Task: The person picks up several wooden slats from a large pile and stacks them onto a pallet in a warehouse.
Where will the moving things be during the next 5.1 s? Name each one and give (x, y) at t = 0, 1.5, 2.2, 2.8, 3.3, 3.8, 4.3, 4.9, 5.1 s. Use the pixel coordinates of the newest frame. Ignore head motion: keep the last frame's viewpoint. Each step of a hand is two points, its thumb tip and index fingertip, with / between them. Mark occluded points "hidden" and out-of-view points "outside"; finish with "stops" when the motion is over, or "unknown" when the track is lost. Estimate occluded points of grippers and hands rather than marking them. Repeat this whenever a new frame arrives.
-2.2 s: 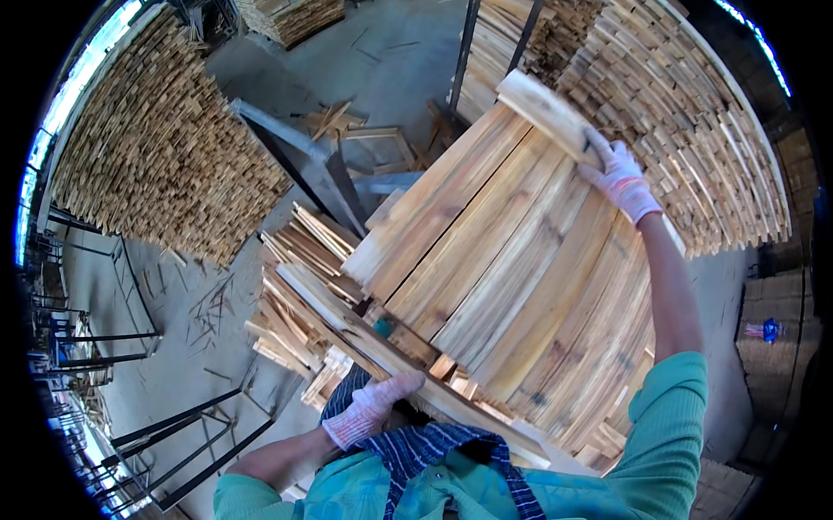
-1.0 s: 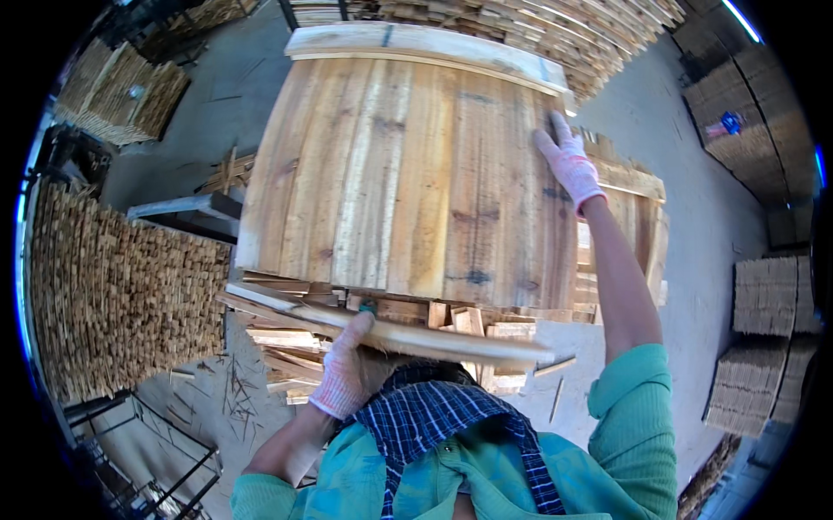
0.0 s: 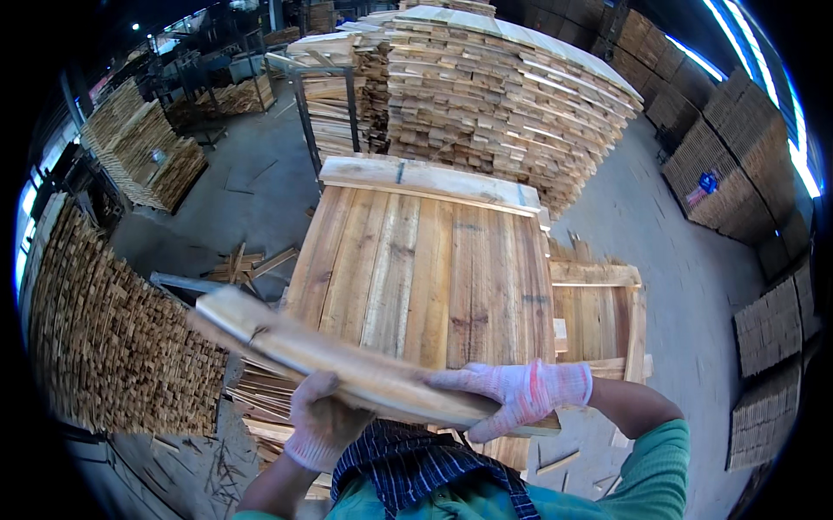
wide wooden slats with a knot: (364, 373) (398, 317) stops
bundle of wooden slats: hidden (461, 456) (461, 456) (459, 447) (452, 445) (435, 443) (427, 450) (422, 451) (419, 460)
left hand: (330, 378)/(365, 349) (440, 474)/(447, 463) (435, 466)/(433, 469) (435, 455)/(431, 454) (406, 437)/(407, 441) (394, 427)/(406, 438) (403, 436)/(404, 442) (394, 432)/(408, 446) (397, 441)/(401, 455)
right hand: (470, 438)/(430, 379) (495, 505)/(499, 504) (461, 481)/(465, 480) (484, 453)/(492, 457) (491, 451)/(490, 452) (472, 454)/(467, 459) (460, 453)/(451, 458) (455, 455)/(447, 453) (453, 467)/(443, 465)

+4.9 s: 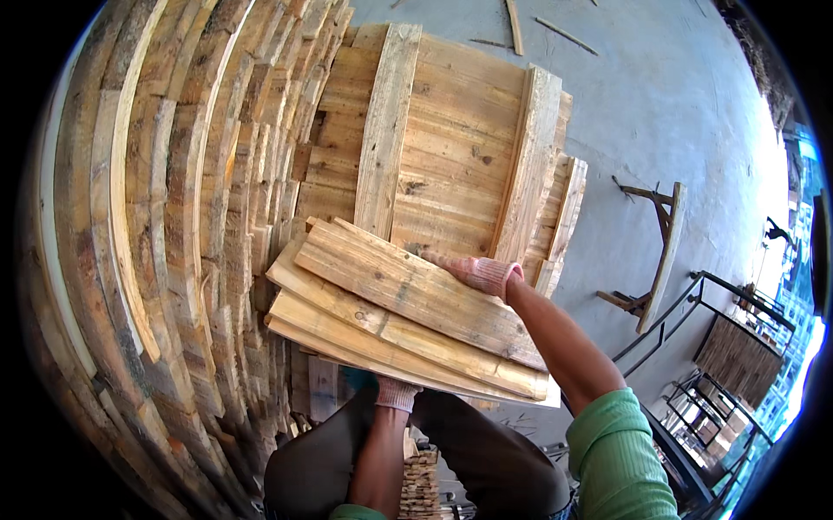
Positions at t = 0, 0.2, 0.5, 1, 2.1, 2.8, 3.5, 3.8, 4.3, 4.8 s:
bundle of wooden slats: (414, 316) (432, 339) (483, 386) (627, 510) hidden hidden hidden hidden hidden hidden
left hand: (368, 348)/(401, 326) (380, 369)/(418, 350) (407, 420)/(449, 413) outside unknown
right hand: (437, 258)/(430, 256) (468, 282)/(459, 284) (556, 344)/(533, 343) (697, 480)/(667, 470) unknown

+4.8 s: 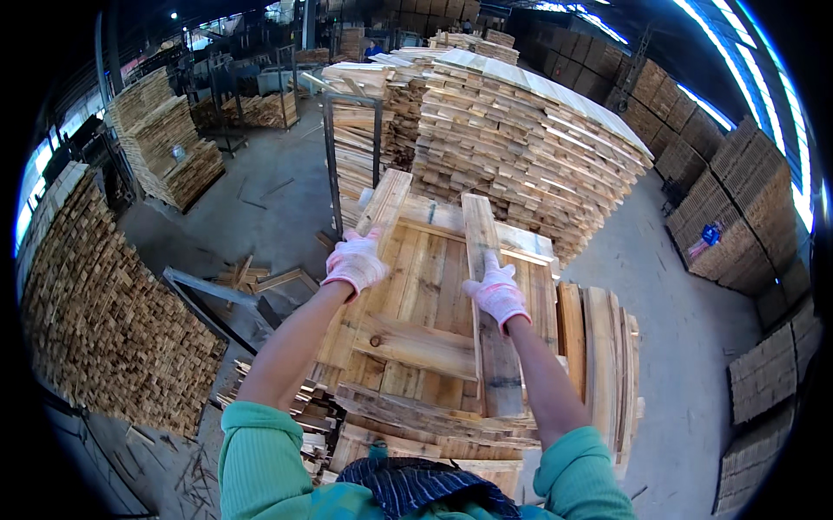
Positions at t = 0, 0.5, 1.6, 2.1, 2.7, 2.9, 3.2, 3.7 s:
tan wooden slat: (361, 266) (360, 262) (332, 258) stops
gray-brown wooden slat: (492, 302) (393, 282) (374, 270) stops
light yellow wooden slat: hidden (597, 373) (597, 373) (588, 366) (599, 371) (618, 375) (579, 338) (459, 309)
brown wooden slat: hidden hidden (665, 381) (665, 381) (641, 379) (640, 379) (646, 375) (544, 320)
left hand: (386, 269)/(375, 226) (389, 242)/(374, 224) (602, 396)/(591, 362) (582, 382)/(571, 349) (602, 376)/(583, 372) (626, 374)/(606, 366) (591, 340)/(567, 308) (483, 299)/(464, 257)
right hand: (467, 283)/(490, 252) (403, 260)/(415, 239) (614, 396)/(624, 388) (591, 404)/(615, 381) (598, 399)/(620, 373) (602, 395)/(624, 371) (624, 391)/(636, 367) (516, 326)/(546, 300)

